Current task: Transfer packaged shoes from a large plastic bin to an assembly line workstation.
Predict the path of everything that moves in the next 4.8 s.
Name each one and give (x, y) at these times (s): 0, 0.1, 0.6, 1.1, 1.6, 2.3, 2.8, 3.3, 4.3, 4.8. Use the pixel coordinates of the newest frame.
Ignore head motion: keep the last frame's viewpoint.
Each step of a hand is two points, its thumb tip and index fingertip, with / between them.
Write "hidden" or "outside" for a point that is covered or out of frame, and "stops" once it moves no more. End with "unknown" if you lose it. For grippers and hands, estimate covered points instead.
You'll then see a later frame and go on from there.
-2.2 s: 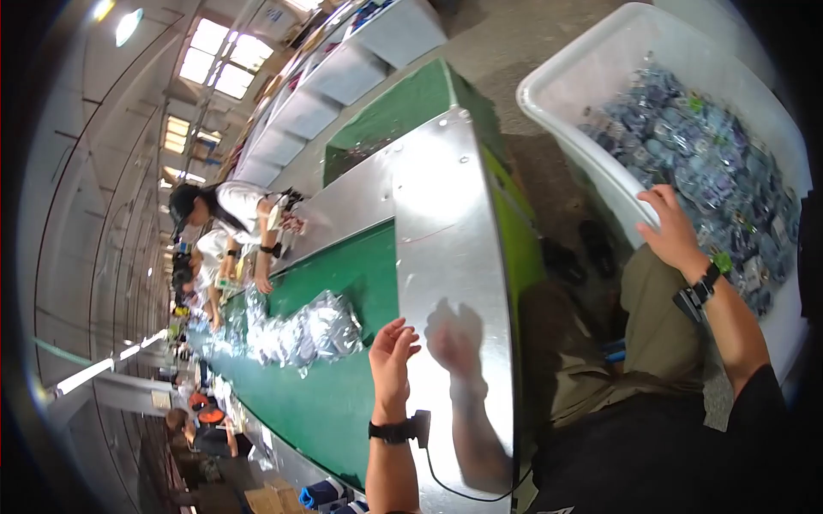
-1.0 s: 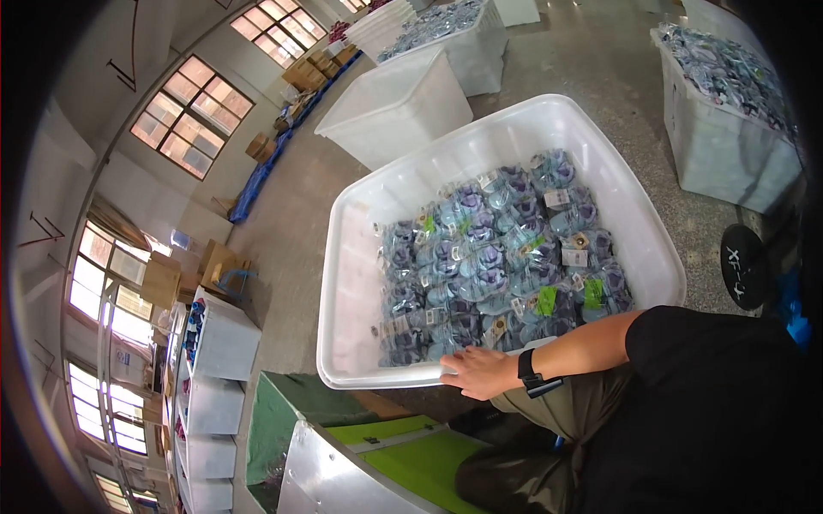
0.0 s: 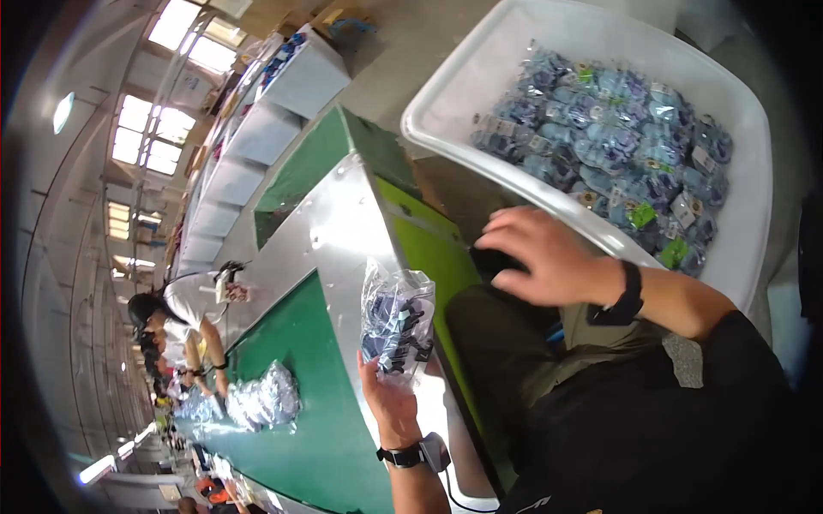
bagged pair of blue and purple shoes: (396, 324) (418, 306) (544, 199) (599, 194) (603, 180) (584, 201) (580, 188) hidden hidden hidden
bagged pair of blue and purple shoes: (278, 394) (278, 394) (278, 394) (278, 394) (278, 394) (278, 394) (278, 394) (278, 394) (308, 371) (339, 365)
left hand: (376, 361)/(368, 341) (396, 351)/(379, 329) (449, 342)/(427, 315) (442, 363)/(430, 345) (432, 359)/(422, 344) (426, 363)/(419, 355) (429, 358)/(423, 354) (439, 354)/(437, 343) (313, 394)/(314, 400) (358, 399)/(329, 396)
right hand: (505, 280)/(490, 246) (473, 355)/(439, 318) (559, 228)/(543, 196) (613, 220)/(602, 196) (539, 208)/(538, 192) (599, 204)/(595, 201) (595, 206)/(597, 203) (515, 203)/(511, 166) (529, 195)/(518, 157) (525, 194)/(515, 155)

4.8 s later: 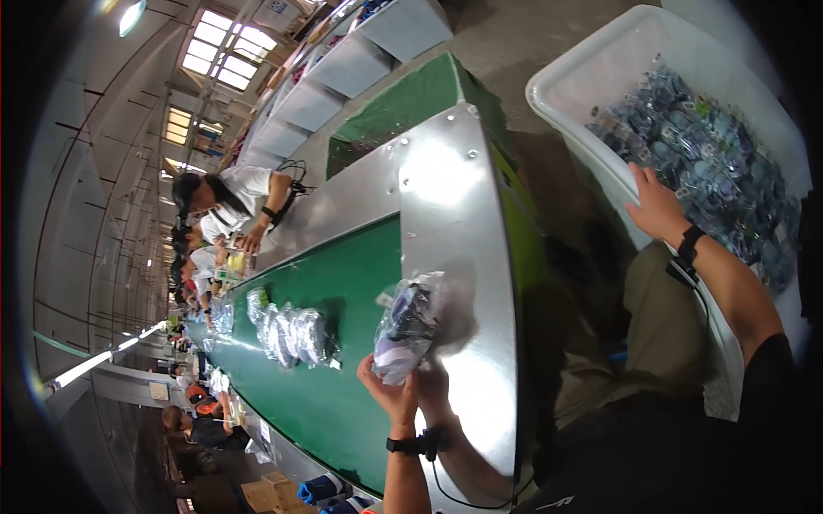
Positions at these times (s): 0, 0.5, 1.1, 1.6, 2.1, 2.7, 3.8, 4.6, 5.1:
bagged pair of blue and purple shoes: (408, 328) (429, 316) (539, 290) (643, 165) (714, 108) stops
bagged pair of blue and purple shoes: (309, 337) (309, 337) (309, 337) (309, 337) (309, 337) (309, 337) (340, 336) (372, 328) (415, 332)
left hand: (404, 365)/(374, 354) (410, 334)/(385, 331) (490, 327)/(483, 305) (488, 338)/(480, 319) (481, 337)/(476, 323) (488, 341)/(486, 329) (367, 356)/(340, 353) (367, 351)/(361, 348) (395, 383)/(382, 368)
right hand: (634, 206)/(636, 165) (629, 216)/(630, 182) (537, 338)/(520, 322) (672, 185)/(662, 154) (726, 130)/(728, 109) (626, 193)/(626, 170) (627, 207)/(621, 166) (630, 211)/(626, 173) (622, 204)/(616, 178)

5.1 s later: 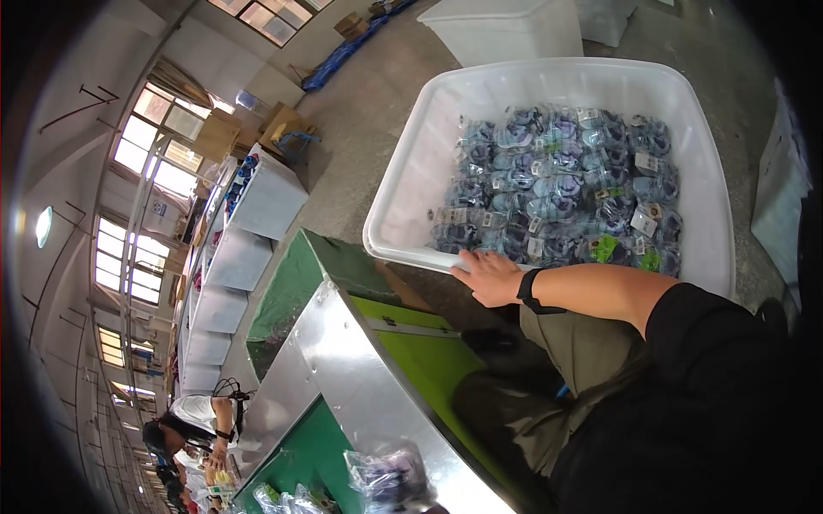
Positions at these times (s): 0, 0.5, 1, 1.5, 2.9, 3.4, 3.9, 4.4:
bagged pair of blue and purple shoes: (386, 475) (388, 474) (444, 410) (489, 387) (501, 171) (501, 171) hidden hidden
left hand: outside/(382, 512) (404, 508)/(378, 501) (432, 439)/(426, 416) (467, 443)/(459, 419) (423, 467)/(425, 451) (434, 466)/(432, 451) (441, 458)/(438, 442) (440, 455)/(437, 439)
right hand: (478, 285)/(461, 269) (482, 293)/(465, 272) (480, 400)/(443, 380) (509, 407)/(483, 402) (486, 292)/(466, 260) (491, 292)/(469, 258) (498, 281)/(472, 251) (500, 275)/(471, 246)

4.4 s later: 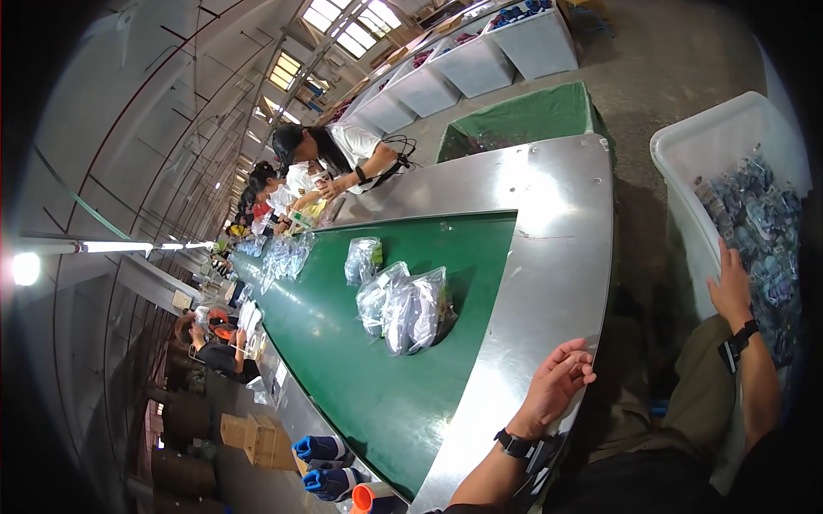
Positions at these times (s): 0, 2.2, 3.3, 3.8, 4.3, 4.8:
bagged pair of blue and purple shoes: (419, 312) (419, 312) (448, 315) (510, 354) (530, 359) (559, 355)
left hand: (573, 357)/(583, 341) (570, 356)/(581, 340) (432, 335)/(402, 329) (475, 380)/(448, 360) (487, 366)/(453, 346) (519, 358)/(498, 336)

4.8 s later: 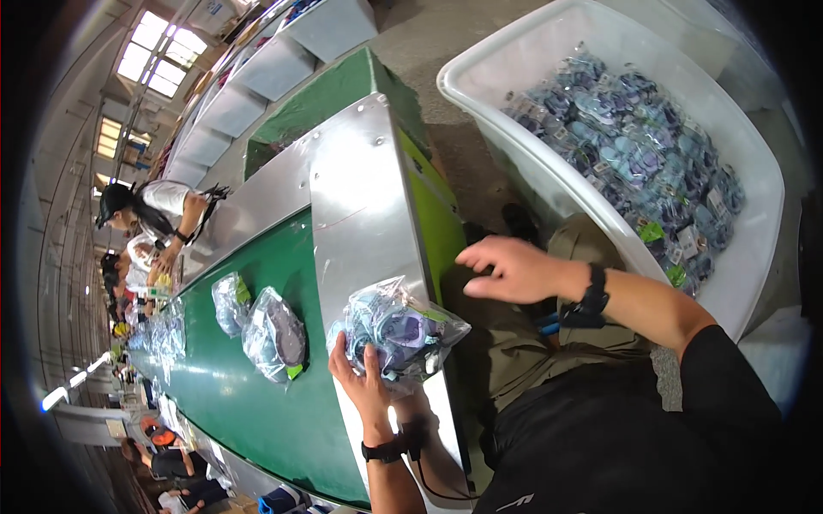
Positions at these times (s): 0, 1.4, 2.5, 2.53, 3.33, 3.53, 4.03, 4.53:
bagged pair of blue and purple shoes: (396, 334) (415, 320) hidden hidden hidden hidden hidden hidden
bagged pair of blue and purple shoes: (274, 335) (274, 335) (274, 335) (274, 335) (304, 330) (295, 335) (374, 357) (387, 346)
left hand: (369, 348)/(341, 336) (366, 347)/(366, 342) (378, 344)/(377, 338) (381, 343)/(380, 337) (300, 354)/(309, 357) (308, 362)/(298, 361) (355, 405)/(336, 398) (363, 371)/(340, 358)
right hand: (473, 290)/(464, 260) (426, 355)/(411, 352) (554, 197)/(554, 167) (558, 200)/(555, 165) (569, 192)/(557, 157) (571, 194)/(559, 160) (574, 190)/(563, 162) (578, 190)/(569, 164)

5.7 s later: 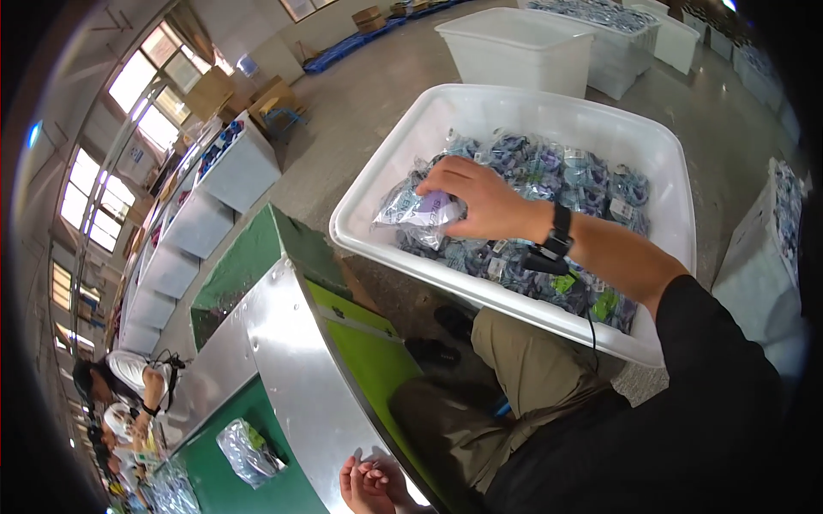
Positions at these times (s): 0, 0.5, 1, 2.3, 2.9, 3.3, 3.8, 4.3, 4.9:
bagged pair of blue and purple shoes: (422, 208) (469, 245) stops
bagged pair of blue and purple shoes with green tag: (251, 452) (251, 452) (251, 452) (262, 452) (304, 457) (302, 460) (389, 449) (458, 450) (461, 365)
left hand: (358, 469)/(358, 456) (358, 467)/(357, 453) (363, 471)/(359, 458) (278, 477)/(272, 467) (313, 508)/(303, 502) (297, 499)/(297, 488) (336, 484)/(348, 470) (394, 477)/(388, 449) (389, 447)/(383, 422)
right hand: (445, 230)/(429, 200) (489, 267)/(485, 255) (439, 311)/(425, 276) (446, 299)/(432, 274) (444, 299)/(433, 276) (442, 299)/(433, 277) (437, 303)/(439, 285) (462, 406)/(448, 414) (471, 335)/(448, 331)

